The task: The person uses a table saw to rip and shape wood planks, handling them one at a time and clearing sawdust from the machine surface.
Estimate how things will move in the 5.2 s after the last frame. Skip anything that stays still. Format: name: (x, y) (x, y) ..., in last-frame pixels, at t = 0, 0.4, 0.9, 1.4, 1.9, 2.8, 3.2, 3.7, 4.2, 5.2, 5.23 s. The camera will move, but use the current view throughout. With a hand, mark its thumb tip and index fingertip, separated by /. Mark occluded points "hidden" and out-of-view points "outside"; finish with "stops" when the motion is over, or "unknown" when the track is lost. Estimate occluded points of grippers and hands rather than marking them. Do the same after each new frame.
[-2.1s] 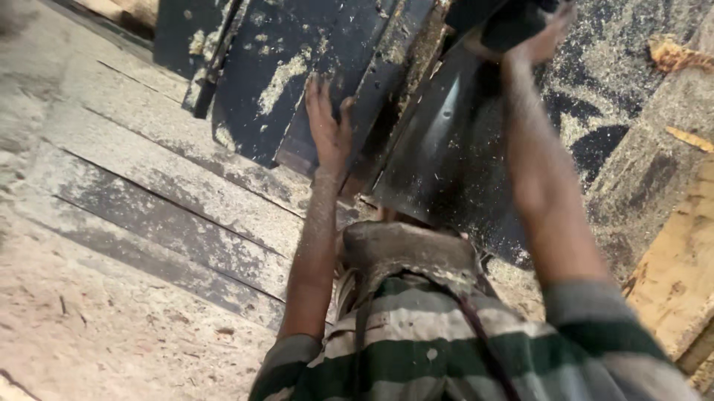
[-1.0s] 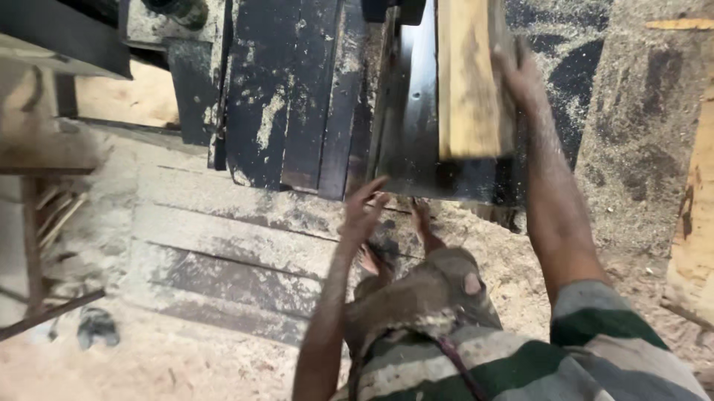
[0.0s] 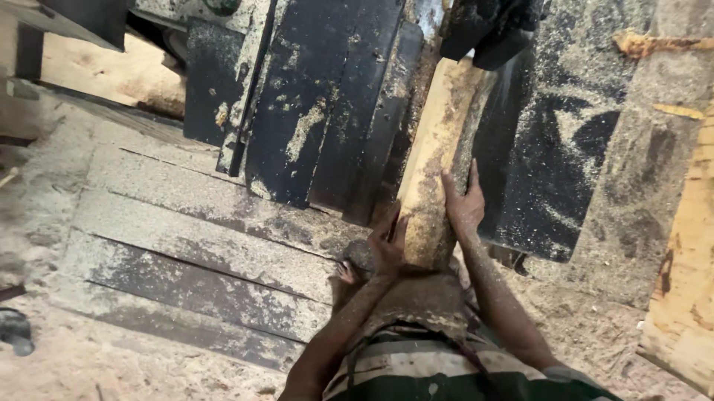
thick bark-edged wood piece: (444, 162) (427, 132) (501, 213) (598, 86) (487, 94) outside outside (503, 258) outside (397, 242) (397, 242)
left hand: (404, 220)/(398, 204) (408, 174)/(403, 162) (377, 173)/(393, 161) (395, 147)/(405, 134) (401, 99)/(413, 81) (367, 199)/(373, 185) (400, 215)/(408, 205) (462, 261)/(445, 228) (393, 276)/(392, 260) (394, 204)/(392, 177) (387, 200)/(392, 178)
right hand: (442, 173)/(474, 158) (445, 129)/(476, 119) (431, 185)/(464, 175) (448, 155)/(475, 146) (478, 101)/(512, 86) (515, 68)/(549, 62) (510, 110)/(541, 101) (481, 226)/(519, 208) (429, 247)/(465, 231) (433, 171)/(469, 160) (434, 175)/(468, 165)

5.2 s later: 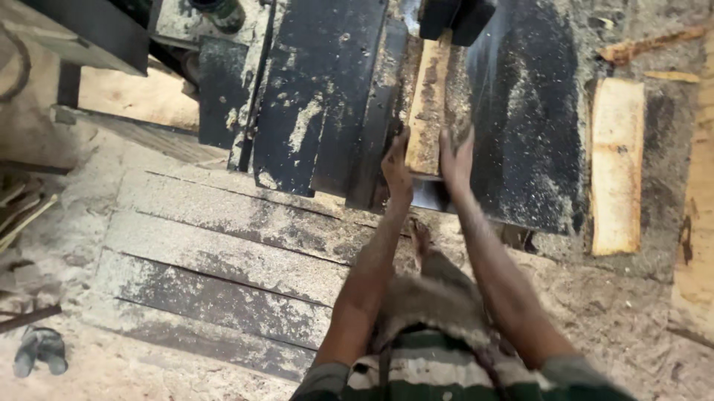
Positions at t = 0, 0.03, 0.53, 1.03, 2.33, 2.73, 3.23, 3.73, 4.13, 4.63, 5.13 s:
thick bark-edged wood piece: (438, 100) (439, 101) (440, 68) (446, 57) (476, 112) (433, 193) (438, 138) (450, 99) (446, 103) (443, 87) (445, 72)
left hand: (408, 150)/(405, 129) (402, 148)/(405, 131) (388, 123)/(405, 120) (373, 89)/(372, 73) (402, 216)/(390, 194) (407, 256)/(401, 235) (406, 202)/(400, 192) (413, 146)/(419, 139) (406, 149)/(416, 143) (401, 106)/(407, 99) (396, 87)/(404, 73)
right hand: (441, 128)/(473, 121) (442, 132)/(473, 125) (453, 126)/(473, 123) (473, 67)/(493, 65) (456, 115)/(500, 81) (407, 202)/(450, 175) (410, 154)/(454, 134) (432, 122)/(466, 113) (451, 154)/(455, 150) (458, 114)/(464, 112) (479, 60)/(485, 59)

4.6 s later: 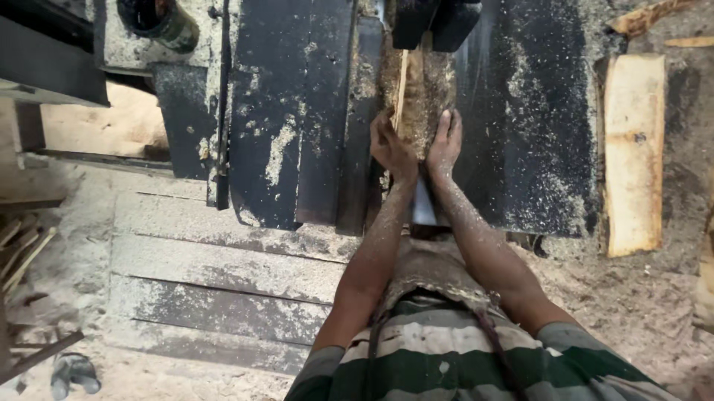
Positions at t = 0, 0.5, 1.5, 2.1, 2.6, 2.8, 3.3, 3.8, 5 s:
thick bark-edged wood piece: (422, 95) (423, 77) outside (445, 164) (404, 169) (409, 153) (406, 135) (427, 146) (443, 94)
left hand: (380, 122)/(387, 111) (373, 102)/(380, 86) (380, 228)/(383, 216) (451, 249)/(426, 221) (396, 282)/(390, 259) (400, 262)/(395, 242) (411, 238)/(406, 219) (439, 252)/(400, 218) (425, 132)/(432, 140)
right hand: (443, 116)/(451, 111) (458, 56)/(466, 52) (500, 86)/(509, 77) (434, 198)/(462, 178) (383, 231)/(430, 196) (383, 209)/(430, 171) (398, 176)/(433, 150) (404, 176)/(454, 147) (422, 121)/(472, 101)

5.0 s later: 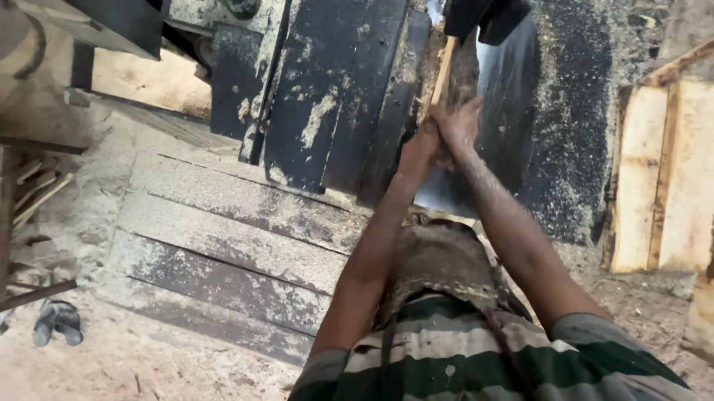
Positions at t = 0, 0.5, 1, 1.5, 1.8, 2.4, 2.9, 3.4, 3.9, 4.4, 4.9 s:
thick bark-edged wood piece: (455, 84) (452, 76) (465, 72) (458, 74) (484, 59) (555, 16) (503, 190) (442, 274) (446, 223) (448, 189) (449, 139)
sawdust-coated brown spacer strip: (405, 131) (405, 131) (405, 131) (405, 131) (401, 156) (398, 196) (298, 185) (321, 176) stops
left hand: (430, 120)/(437, 129) (431, 129)/(431, 102) (441, 104)/(445, 90) (428, 217)/(425, 199) (374, 229)/(369, 239) (394, 306)/(382, 290) (304, 276)/(287, 271) (400, 331)/(396, 321) (414, 270)/(417, 273) (420, 260)/(414, 232) (427, 181)/(423, 152)
right hand: (430, 108)/(483, 95) (472, 104)/(475, 93) (490, 83)/(487, 75) (507, 42)/(500, 32) outside (502, 212)/(525, 189) (468, 244)/(532, 216) (423, 344)/(457, 328) (443, 275)/(465, 264) (448, 226)/(467, 216) (459, 147)/(477, 137)

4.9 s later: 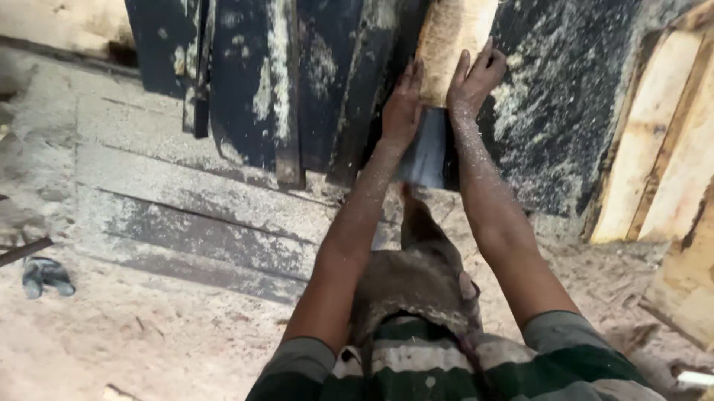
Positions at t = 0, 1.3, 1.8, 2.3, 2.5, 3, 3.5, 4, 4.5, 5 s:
thick bark-edged wood piece: (455, 45) hidden hidden (500, 108) (502, 104) (398, 158) (403, 82) (427, 0) hidden hidden
flat black guide bar: (366, 84) (362, 88) (334, 110) (369, 134) (369, 134) (369, 134) (369, 134) (369, 134) (372, 111) (344, 83)
wide pale sawn plank: (683, 162) (683, 162) (683, 162) (683, 162) (683, 162) (683, 162) (683, 162) (683, 162) (669, 174) (506, 151)
left hand: (420, 101)/(418, 61) (344, 182)/(341, 180) (337, 192)/(305, 187) (318, 269)/(309, 262) (325, 266)/(318, 258) (359, 226)/(369, 227) (377, 211)/(383, 205) (340, 248)/(338, 247) (291, 189)/(301, 177) (306, 174)/(330, 178)
right hand: (465, 56)/(491, 42) (504, 1)/outside (355, 104)/(367, 80) (412, 164)/(452, 142) (477, 97)/(557, 78) (376, 227)/(411, 210) (417, 109)/(432, 93) (433, 153)/(447, 131) (606, 205)/(691, 182) (451, 191)/(501, 184)

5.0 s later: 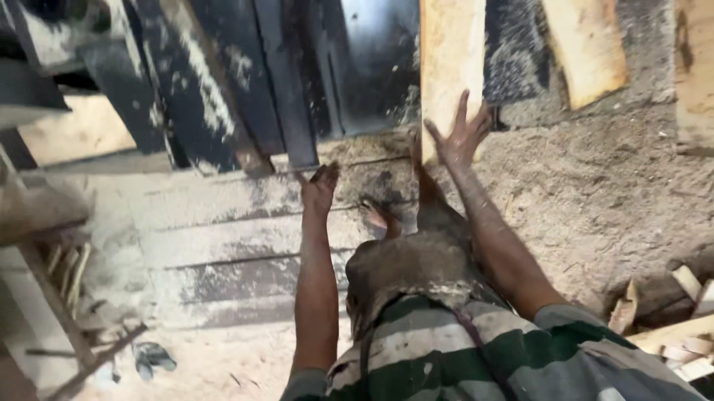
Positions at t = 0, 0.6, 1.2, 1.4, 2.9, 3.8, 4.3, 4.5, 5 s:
sawdust-coated brown spacer strip: (212, 80) (212, 95) (321, 146) (311, 107) (316, 82) stops
flat black guide bar: (286, 78) (287, 98) stops
wide pale sawn plank: (452, 67) (432, 89) (441, 112) (441, 112) (371, 72) (350, 35) (352, 21) (354, 20) outside
left hand: (298, 174)/(322, 171) (262, 153)/(219, 154) (356, 235)/(335, 234) (374, 209)/(332, 195) (373, 156)/(377, 151) (363, 128)/(364, 125) (366, 91)/(374, 93) (362, 80)/(372, 77) (359, 39)/(375, 48)
right hand: (425, 130)/(466, 100) (418, 146)/(422, 133) (327, 186)/(339, 158) (315, 107)/(322, 86) (394, 120)/(410, 96) (374, 82)/(387, 57) (368, 46)/(378, 21) (368, 28)/(379, 2) outside

